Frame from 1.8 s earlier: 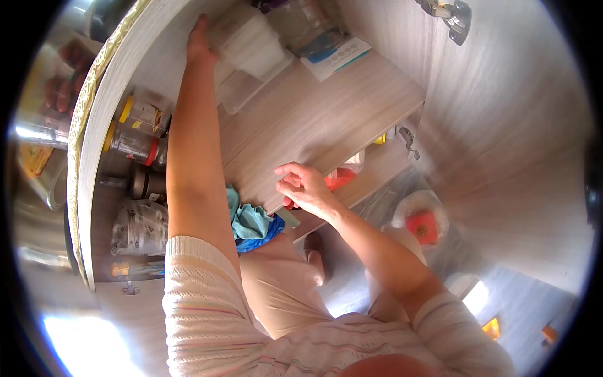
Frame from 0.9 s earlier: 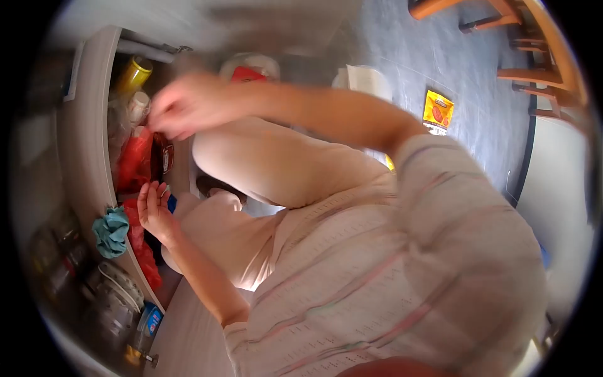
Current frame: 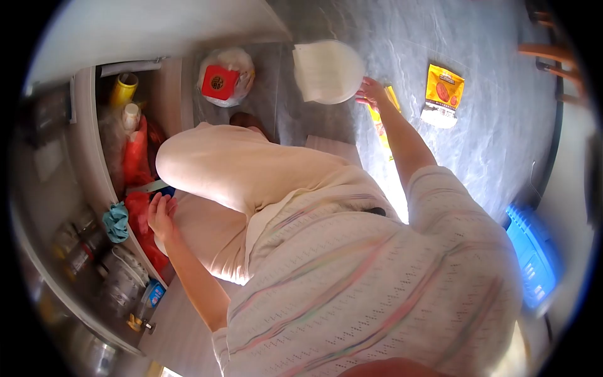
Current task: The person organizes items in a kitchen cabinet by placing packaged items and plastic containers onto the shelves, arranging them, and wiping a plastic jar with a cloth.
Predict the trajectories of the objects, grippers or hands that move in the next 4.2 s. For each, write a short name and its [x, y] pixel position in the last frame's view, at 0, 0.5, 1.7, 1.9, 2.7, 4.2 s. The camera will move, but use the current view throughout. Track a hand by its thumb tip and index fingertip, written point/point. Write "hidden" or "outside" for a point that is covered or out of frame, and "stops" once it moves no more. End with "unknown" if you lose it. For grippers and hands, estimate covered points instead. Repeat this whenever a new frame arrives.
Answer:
stack of round translucent plastic tubs with paper on top: [329, 72] [322, 72] [219, 110] [142, 147] [64, 202] [60, 188]
left hand: [161, 198]/[159, 193] [158, 194]/[157, 189] [153, 186]/[152, 179] [146, 189]/[145, 181] [153, 209]/[151, 199] [148, 206]/[146, 197]
right hand: [354, 82]/[355, 80] [346, 86]/[346, 86] [288, 113]/[287, 105] [178, 145]/[184, 129] [60, 206]/[62, 202] [55, 198]/[57, 187]

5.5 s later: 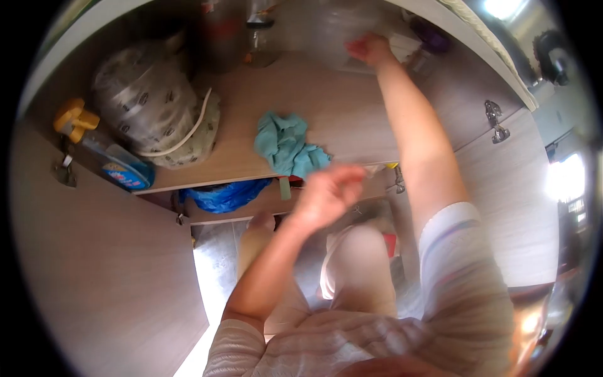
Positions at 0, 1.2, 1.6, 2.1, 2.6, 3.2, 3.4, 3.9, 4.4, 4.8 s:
clear rectangular tray with stacked white boxes: [401, 43] [385, 52] stops
left hand: [354, 186]/[358, 172] [307, 14]/[304, 15] [305, 14]/[304, 16] [308, 12]/[301, 14] [312, 14]/[305, 16] [314, 15]/[308, 16] [314, 15]/[307, 16] [308, 16]/[303, 16] [304, 17]/[301, 16] [297, 21]/[298, 20]
right hand: [362, 35]/[357, 38] [382, 82]/[392, 74] [383, 81]/[392, 74] [382, 81]/[390, 74] [361, 79]/[361, 63] [361, 80]/[367, 62] [359, 87]/[365, 67] [384, 127]/[385, 109] [383, 133]/[383, 123] [385, 133]/[384, 126]

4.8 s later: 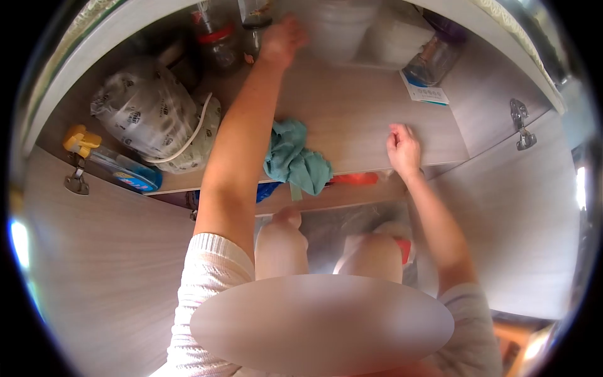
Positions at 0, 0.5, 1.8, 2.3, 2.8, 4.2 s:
left hand: [287, 19]/[292, 17] [303, 45]/[315, 40] [340, 235]/[338, 225] [325, 246]/[324, 235] [327, 258]/[328, 248] [385, 260]/[385, 257]
right hand: [394, 135]/[393, 127] [387, 140]/[388, 132] [354, 372]/[354, 369] [360, 367]/[357, 365] [384, 303]/[380, 302] [401, 259]/[399, 255]

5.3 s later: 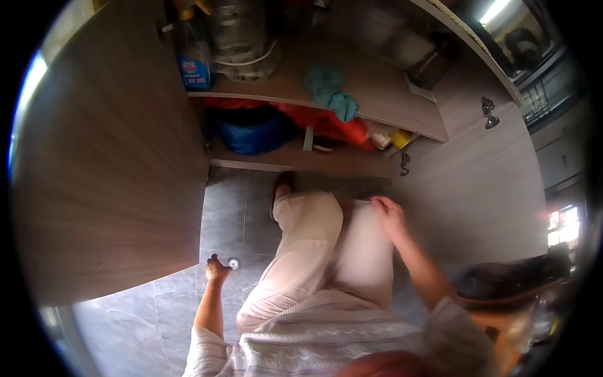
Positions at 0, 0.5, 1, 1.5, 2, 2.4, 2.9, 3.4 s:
clear plastic jar with pale lid and white labels: [234, 263] [330, 179] [403, 162] [330, 105] [319, 116] [351, 128] [347, 145] [368, 146]
teal cloth: [330, 90] [330, 90] [330, 90] [330, 90] [320, 99] [349, 131] [339, 114] [368, 131]
left hand: [228, 266]/[216, 254] [290, 146]/[285, 139] [391, 133]/[375, 136] [329, 123]/[320, 100] [330, 128]/[317, 106] [349, 146]/[338, 121] [359, 150]/[352, 128] [373, 151]/[367, 136]
right hand: [375, 202]/[375, 200] [387, 204]/[386, 203] [384, 182]/[399, 152] [336, 89]/[337, 77] [322, 91]/[321, 85] [335, 100]/[336, 103] [345, 114]/[348, 110] [363, 99]/[351, 105]

